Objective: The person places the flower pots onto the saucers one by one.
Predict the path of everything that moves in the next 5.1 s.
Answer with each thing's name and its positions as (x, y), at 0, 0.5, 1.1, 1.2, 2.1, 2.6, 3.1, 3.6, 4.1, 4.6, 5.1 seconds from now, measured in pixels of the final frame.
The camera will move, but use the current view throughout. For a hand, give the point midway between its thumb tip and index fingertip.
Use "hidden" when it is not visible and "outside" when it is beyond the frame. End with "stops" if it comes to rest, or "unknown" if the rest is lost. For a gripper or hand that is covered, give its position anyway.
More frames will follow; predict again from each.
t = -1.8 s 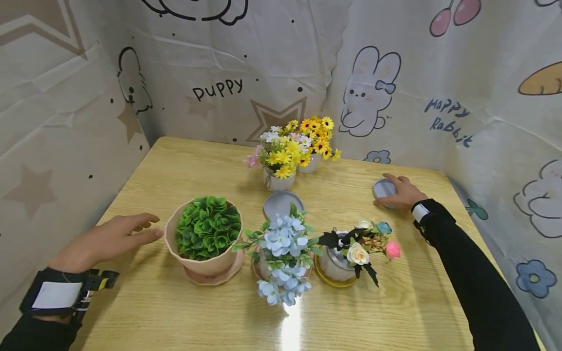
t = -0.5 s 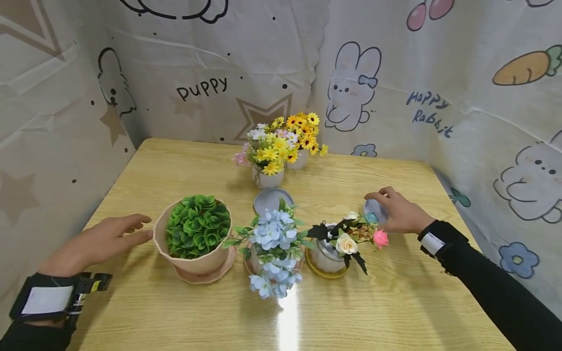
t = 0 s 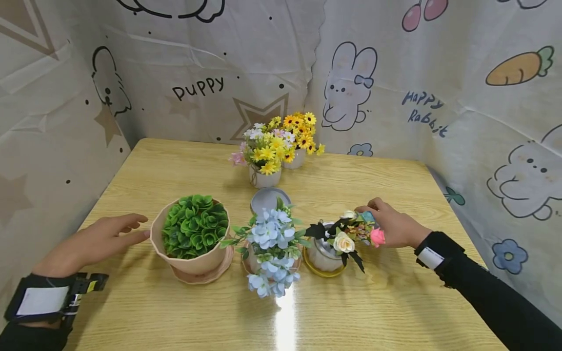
gray round saucer: (367, 224) (367, 252) (375, 256) stops
left hand: (149, 223) (149, 223) (152, 225) (151, 225) (141, 227) (139, 228) (135, 230) (132, 231) (131, 235) (130, 238) (128, 240)
right hand: (353, 228) (358, 246) (358, 236) (357, 224) (317, 172) (286, 178) (279, 174) (274, 174) (262, 172) (259, 167) (255, 167)

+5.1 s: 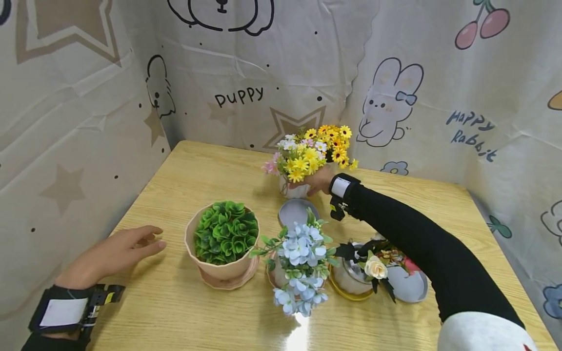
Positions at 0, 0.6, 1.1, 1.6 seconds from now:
white pot of yellow, pink and white daisies: (297, 172) (316, 167) (344, 175) (395, 191)
left hand: (163, 235) (167, 233) (170, 231) (173, 228)
right hand: (285, 175) (303, 174) (331, 180) (376, 201)

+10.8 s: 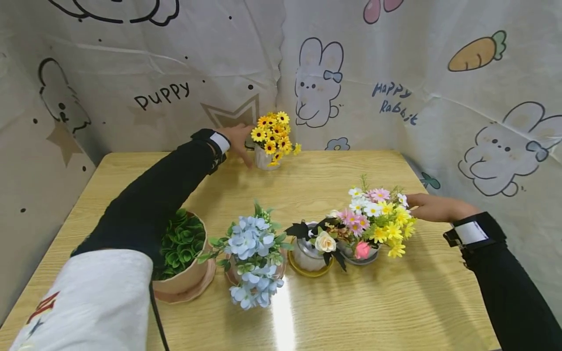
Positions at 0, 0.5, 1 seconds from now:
left hand: (250, 147) (256, 144) (264, 144)

